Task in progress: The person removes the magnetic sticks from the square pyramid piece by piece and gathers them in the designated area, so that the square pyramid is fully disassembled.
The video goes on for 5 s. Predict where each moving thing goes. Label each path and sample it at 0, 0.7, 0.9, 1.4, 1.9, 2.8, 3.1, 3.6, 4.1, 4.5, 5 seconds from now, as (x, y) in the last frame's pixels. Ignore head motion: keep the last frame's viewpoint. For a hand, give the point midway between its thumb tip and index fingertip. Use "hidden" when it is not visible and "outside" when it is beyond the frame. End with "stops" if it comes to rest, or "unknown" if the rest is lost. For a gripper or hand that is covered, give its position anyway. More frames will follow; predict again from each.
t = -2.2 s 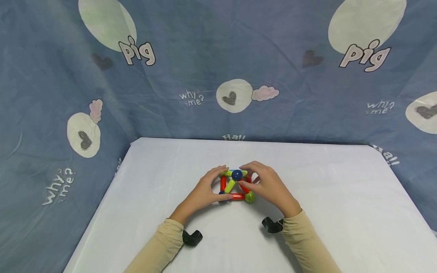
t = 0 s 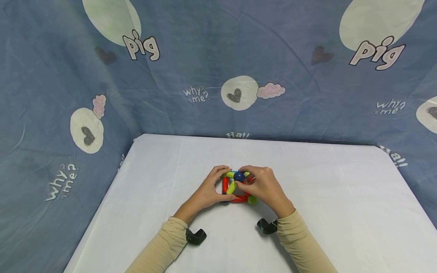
yellow-green magnetic stick: (231, 188) (240, 180) (237, 181) (235, 183) (233, 183) (228, 180) (227, 180) (225, 181) (214, 176) (206, 172) (185, 167)
dark blue magnetic ball: (239, 177) (249, 169) (247, 169) (244, 172) (242, 172) (241, 173) (241, 174) (238, 176) (246, 172) stops
left hand: (228, 183) (227, 185) (226, 186) (227, 182) (228, 183) (227, 180) (225, 181) (223, 181) (213, 177) (203, 172) (183, 167)
right hand: (231, 178) (242, 169) (238, 170) (236, 171) (233, 173) (233, 174) (232, 175) (230, 177) (236, 173) stops

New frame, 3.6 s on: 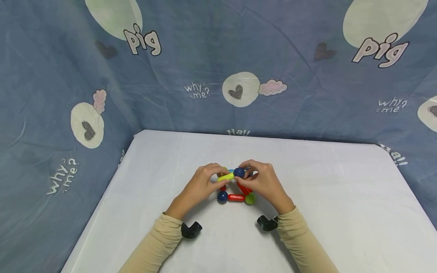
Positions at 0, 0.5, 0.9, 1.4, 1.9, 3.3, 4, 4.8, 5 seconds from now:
yellow-green magnetic stick: (225, 177) (215, 172) (207, 169) (186, 163) stops
yellow-green magnetic stick: hidden (237, 172) (236, 173) (235, 173) (235, 173) (233, 175) (228, 179) (225, 176) (225, 176)
left hand: (223, 178) (214, 174) (204, 168) (183, 163) (181, 162) (206, 163) (227, 179) (224, 178) (223, 177)

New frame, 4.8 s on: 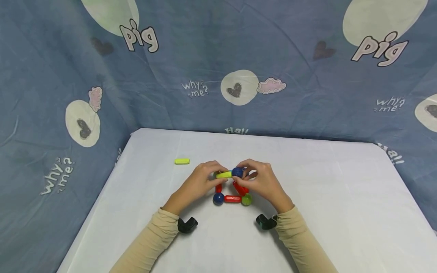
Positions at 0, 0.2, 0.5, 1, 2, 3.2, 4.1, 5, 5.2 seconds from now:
yellow-green magnetic stick: (224, 175) (224, 175) (222, 175) (221, 175) (191, 161) (162, 162) stops
left hand: (222, 176) (221, 176) (220, 176) (218, 177) (188, 162) (159, 162) (214, 172) (232, 175) (232, 175)

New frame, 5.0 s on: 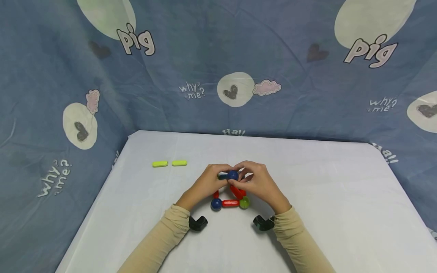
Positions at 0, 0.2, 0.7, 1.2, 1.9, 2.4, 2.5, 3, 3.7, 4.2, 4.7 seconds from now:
dark blue magnetic ball: (233, 176) (233, 176) (233, 176) (239, 167) (248, 155) (245, 155) stops
left hand: (229, 176) (229, 176) (229, 178) (229, 178) (226, 176) (219, 178) stops
right hand: (224, 177) (224, 177) (224, 176) (232, 167) (241, 154) (237, 154) (237, 154) (238, 155) (237, 155) (237, 156) (244, 150)

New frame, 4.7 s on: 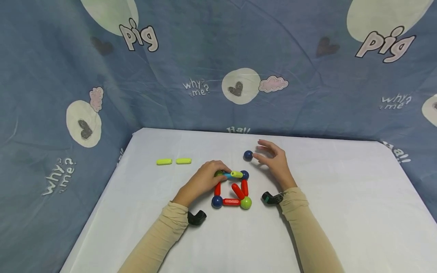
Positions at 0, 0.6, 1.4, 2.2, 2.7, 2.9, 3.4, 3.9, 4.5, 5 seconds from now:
yellow-green magnetic stick: (236, 174) (236, 174) (236, 173) (224, 157) (221, 160) (221, 160) (198, 169) (174, 172) stops
right hand: (249, 148) (237, 173) stops

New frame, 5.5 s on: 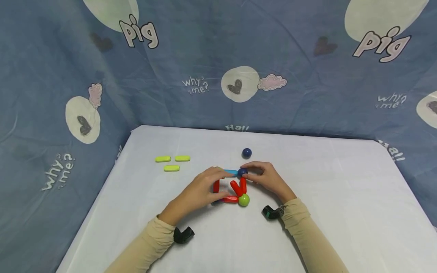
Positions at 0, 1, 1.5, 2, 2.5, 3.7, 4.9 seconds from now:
red magnetic stick: (236, 188) (235, 190) (235, 192) (234, 195) (233, 196) (221, 178) (181, 175)
left hand: (224, 185) (233, 194) (234, 196) (234, 198) (233, 198) (221, 182) (182, 176)

